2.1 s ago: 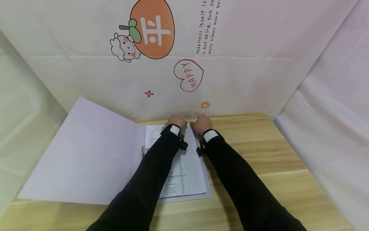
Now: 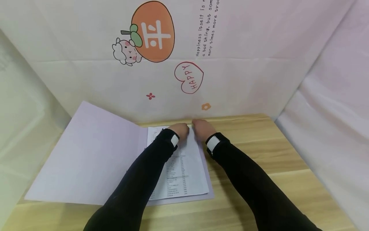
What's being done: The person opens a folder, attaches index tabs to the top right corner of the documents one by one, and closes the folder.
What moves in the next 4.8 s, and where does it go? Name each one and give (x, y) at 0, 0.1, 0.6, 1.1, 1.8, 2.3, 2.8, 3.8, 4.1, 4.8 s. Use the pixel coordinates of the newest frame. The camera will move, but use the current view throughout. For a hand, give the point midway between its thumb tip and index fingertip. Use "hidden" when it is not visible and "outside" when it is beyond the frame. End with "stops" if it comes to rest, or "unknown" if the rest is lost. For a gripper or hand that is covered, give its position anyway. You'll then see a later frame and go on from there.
left hand: (189, 135) (189, 135) (190, 136) (189, 137) (188, 139) (174, 176) (161, 201) (169, 201) (169, 201) (165, 197)
right hand: (199, 128) (205, 128) (231, 123) (227, 139) (193, 165) (193, 164) (193, 164) (192, 175) (194, 184) (187, 185)

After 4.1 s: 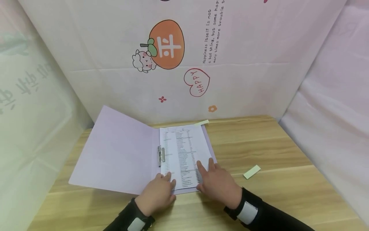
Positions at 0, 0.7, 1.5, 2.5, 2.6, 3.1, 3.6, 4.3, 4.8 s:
pale yellow-green index tab: (202, 123) (202, 123) (202, 123) (199, 124) (199, 120) (202, 127) (201, 118) (200, 115) (190, 108)
left hand: (179, 190) (176, 186) (173, 180) (172, 178) (172, 177) (172, 177) (171, 176) (185, 159) (187, 150)
right hand: (201, 175) (195, 177) (198, 186) (204, 158) (204, 157) (205, 152) (210, 153) (202, 140) (201, 135)

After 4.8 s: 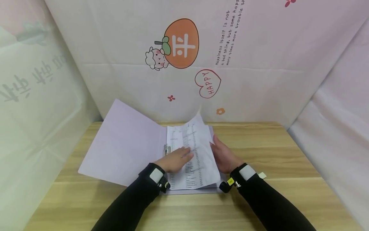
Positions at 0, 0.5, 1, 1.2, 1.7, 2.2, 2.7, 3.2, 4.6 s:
printed paper sheet: (194, 154) (190, 156) (185, 152) (187, 152) (189, 153) (189, 154) (186, 154) (167, 151) (150, 154)
pale yellow-green index tab: (200, 110) (185, 116) (175, 107) (183, 107) (181, 109) (169, 114) (177, 106) (149, 113) (135, 115)
left hand: (195, 151) (190, 138) (190, 140) (189, 139) (193, 138) (192, 148) (184, 151) (162, 142) (130, 149)
right hand: (210, 137) (196, 140) (191, 149) (195, 156) (197, 165) (200, 170) (196, 166) stops

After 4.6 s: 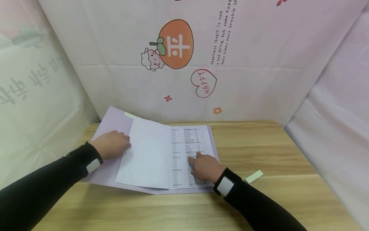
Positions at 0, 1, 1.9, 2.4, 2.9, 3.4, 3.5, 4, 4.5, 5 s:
left hand: (127, 149) (173, 198) (174, 196) (175, 195) (176, 200) (179, 203) stops
right hand: (193, 165) (193, 165) (172, 161) (169, 138) (171, 146) (172, 174) (172, 179) (188, 180) (225, 172) (258, 179)

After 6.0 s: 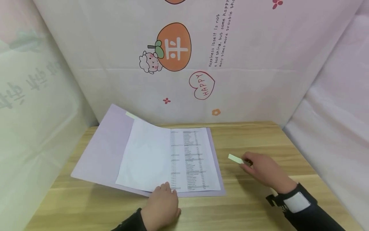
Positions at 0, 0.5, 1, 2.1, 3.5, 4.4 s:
pad of pale green index tabs: (239, 160) (214, 155) (199, 165) (192, 165) (193, 166) (192, 169)
left hand: (181, 203) (197, 183) (200, 167) (193, 164) (194, 166) (194, 169)
right hand: (245, 165) (220, 161) (206, 169) (203, 169) (205, 169) (205, 171)

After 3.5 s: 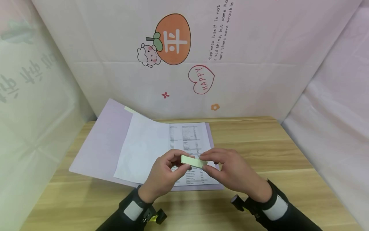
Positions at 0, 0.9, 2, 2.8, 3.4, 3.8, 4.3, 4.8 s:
pad of pale green index tabs: (194, 162) (193, 164) (193, 167) (194, 169) (186, 163) (183, 163) (193, 167) (211, 184)
pale yellow-green index tab: hidden hidden (196, 163) (196, 163) (202, 161) (205, 161) (211, 157) (219, 152)
left hand: (194, 161) (193, 164) (194, 165) (194, 166) (188, 162) (183, 158) (189, 173) (209, 191)
right hand: (205, 164) (205, 166) (210, 162) (213, 163) (218, 162) (221, 161) (226, 158) (233, 152)

